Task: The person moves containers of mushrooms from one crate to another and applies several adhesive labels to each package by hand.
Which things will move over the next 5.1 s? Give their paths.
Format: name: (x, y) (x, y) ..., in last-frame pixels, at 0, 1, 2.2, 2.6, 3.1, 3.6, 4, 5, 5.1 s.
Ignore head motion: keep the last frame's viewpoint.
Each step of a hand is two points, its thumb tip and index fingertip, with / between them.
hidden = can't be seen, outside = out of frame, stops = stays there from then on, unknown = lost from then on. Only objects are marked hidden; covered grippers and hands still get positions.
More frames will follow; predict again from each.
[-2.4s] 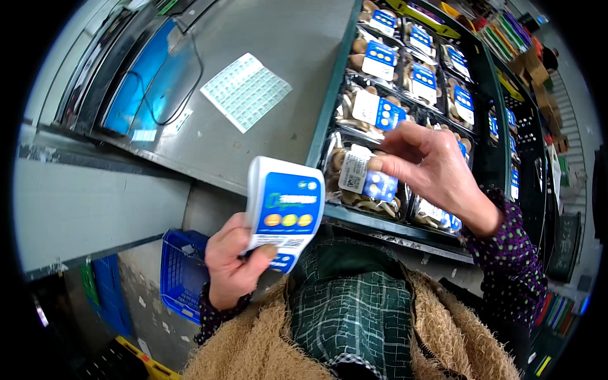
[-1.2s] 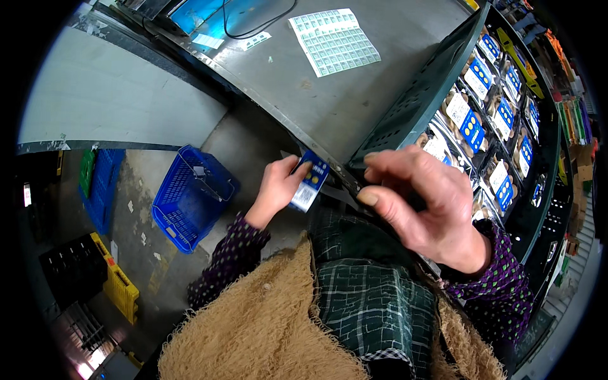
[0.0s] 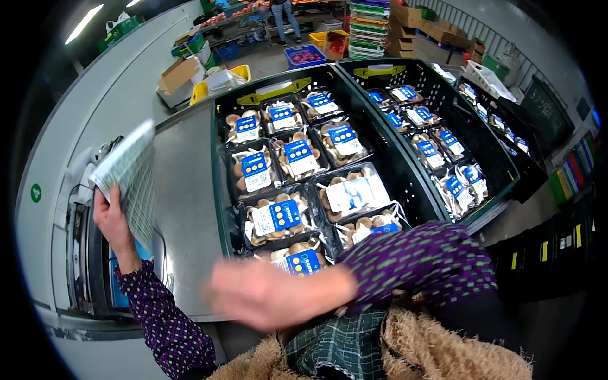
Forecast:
sheet of green QR stickers: (131, 180) (435, 164) (425, 178) (424, 172) (420, 181) (372, 187) (290, 202) (297, 203) (298, 198)
left hand: (112, 183)/(113, 174) (439, 106)/(439, 92) (415, 113)/(409, 114) (410, 98)/(405, 105) (391, 103)/(389, 107) (322, 116)/(321, 123) (201, 188)/(205, 181) (202, 197)/(204, 186) (206, 193)/(209, 183)
right hand: (222, 307)/(210, 293) (476, 141)/(473, 128) (437, 129)/(448, 118) (449, 126)/(454, 118) (445, 137)/(450, 131) (450, 107)/(447, 102) (437, 133)/(439, 137) (411, 148)/(417, 140) (415, 145)/(421, 134)

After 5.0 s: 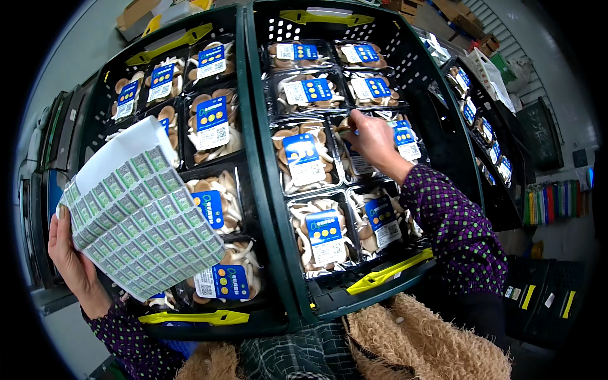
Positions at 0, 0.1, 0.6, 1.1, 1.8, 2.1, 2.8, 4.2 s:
sheet of green QR stickers: (143, 214) (141, 210) (144, 211) (143, 210) (161, 293) (174, 285) (171, 294) (164, 222)
left hand: (62, 216)/(64, 202) (62, 214)/(65, 200) (63, 208)/(67, 195) (58, 209)/(62, 196) (132, 245)/(117, 231) (146, 245)/(131, 238) (140, 243)/(131, 236) (84, 217)/(87, 194)
right hand: (344, 134)/(356, 124) (352, 130)/(366, 118) (300, 130)/(300, 115) (316, 214)/(312, 194) (159, 251)/(117, 224) (161, 225)/(135, 227) (150, 232)/(140, 218) (414, 171)/(421, 177)

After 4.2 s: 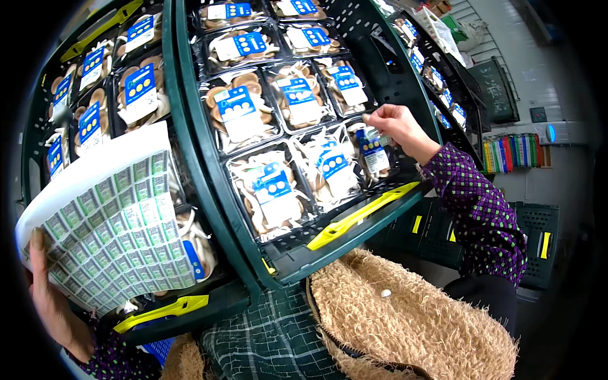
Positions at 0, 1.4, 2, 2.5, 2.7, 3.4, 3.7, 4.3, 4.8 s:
sheet of green QR stickers: (112, 226) (101, 217) (89, 198) (100, 214) (101, 231) (124, 229) (110, 230) (112, 230) (112, 241)
right hand: (364, 119)/(372, 125) outside outside (150, 105)/(138, 76) (121, 128)/(106, 98) (180, 48)/(184, 39) (337, 32)/(338, 37) (327, 43)/(329, 36) (268, 26)/(269, 30)

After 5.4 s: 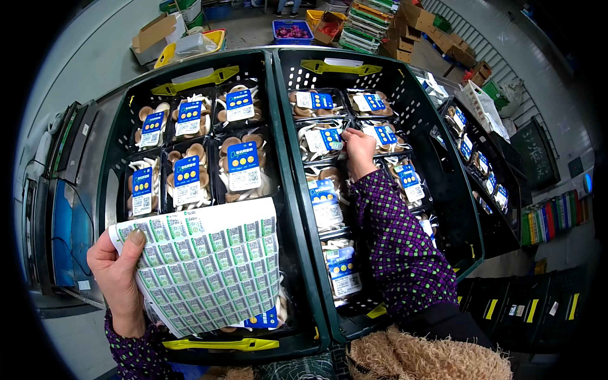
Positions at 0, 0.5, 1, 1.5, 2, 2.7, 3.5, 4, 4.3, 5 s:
sheet of green QR stickers: (204, 264) (205, 265) (196, 257) (199, 258) (201, 261) (201, 260) (200, 262) (166, 249) (152, 254) (154, 259)
small green QR sticker: hidden hidden hidden hidden hidden hidden (327, 95) (336, 79) (254, 64) hidden
left hand: (136, 232)/(141, 229) (137, 233)/(142, 228) (124, 234)/(133, 230) (133, 229)/(138, 227) (133, 232)/(140, 229) (137, 230)/(143, 229) (136, 235)/(140, 232) (87, 234)/(94, 226) (94, 227)/(101, 223) (107, 237)/(112, 231)
right hand: (343, 132)/(342, 130) (353, 128)/(348, 129) (340, 98)/(342, 91) (333, 99)/(336, 92) (343, 90)/(344, 90) (341, 92)/(340, 91) (334, 83)/(335, 81) (347, 70)/(350, 64) (267, 60)/(270, 42) (237, 82)/(235, 76)

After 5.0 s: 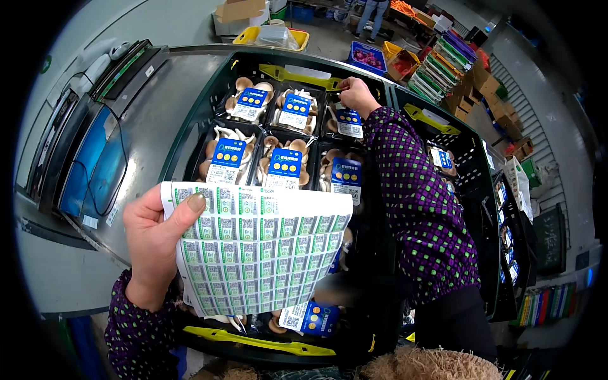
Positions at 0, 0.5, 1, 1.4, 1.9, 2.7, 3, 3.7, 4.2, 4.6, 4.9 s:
sheet of green QR stickers: (257, 245) (237, 233) (241, 237) (250, 254) (151, 228) (133, 237) (126, 244) (127, 244) (125, 252) (128, 264) (120, 280)
left hand: (197, 199)/(202, 195) (197, 182)/(204, 177) (208, 191)/(207, 187) (210, 190)/(209, 195) (69, 201)/(85, 197) (70, 212)/(87, 213) (67, 222)/(84, 222) (65, 221)/(79, 217) (67, 234)/(82, 228) (71, 236)/(77, 224) (104, 246)/(98, 234)
right hand: (339, 95)/(337, 88) (271, 137)/(263, 119) (255, 188)/(242, 164) (246, 182)/(244, 174) (312, 86)/(313, 91) (290, 88)/(301, 91) (261, 82)/(263, 84) (235, 133)/(245, 125) (288, 131)/(302, 119) (293, 141)/(304, 125) (120, 206)/(110, 183)

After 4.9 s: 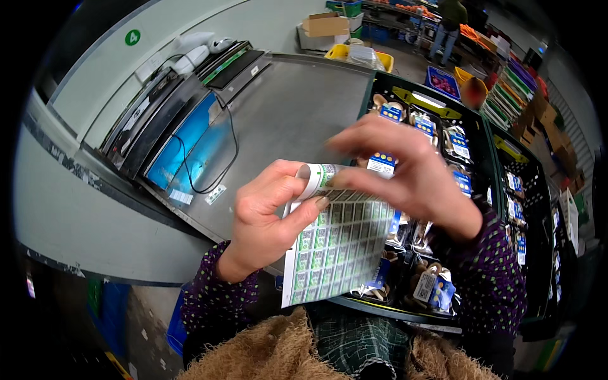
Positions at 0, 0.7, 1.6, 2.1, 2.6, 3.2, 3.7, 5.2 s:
sheet of green QR stickers: (334, 237) (381, 256) (344, 219) (322, 227) (334, 221) (370, 243) (375, 276) (420, 255)
left hand: (320, 201)/(324, 187) (354, 219)/(362, 208) (280, 180)/(284, 172) (250, 193)/(257, 182) (263, 187)/(271, 179) (299, 200)/(306, 179) (313, 194)/(315, 193) (403, 172)/(406, 178)
right hand: (362, 167)/(355, 144) (373, 220)/(387, 200) (471, 164)/(470, 168) (469, 170)/(469, 176) (461, 169)/(468, 170) (438, 222)/(438, 196) (449, 238)/(456, 221) (469, 242)/(476, 217)

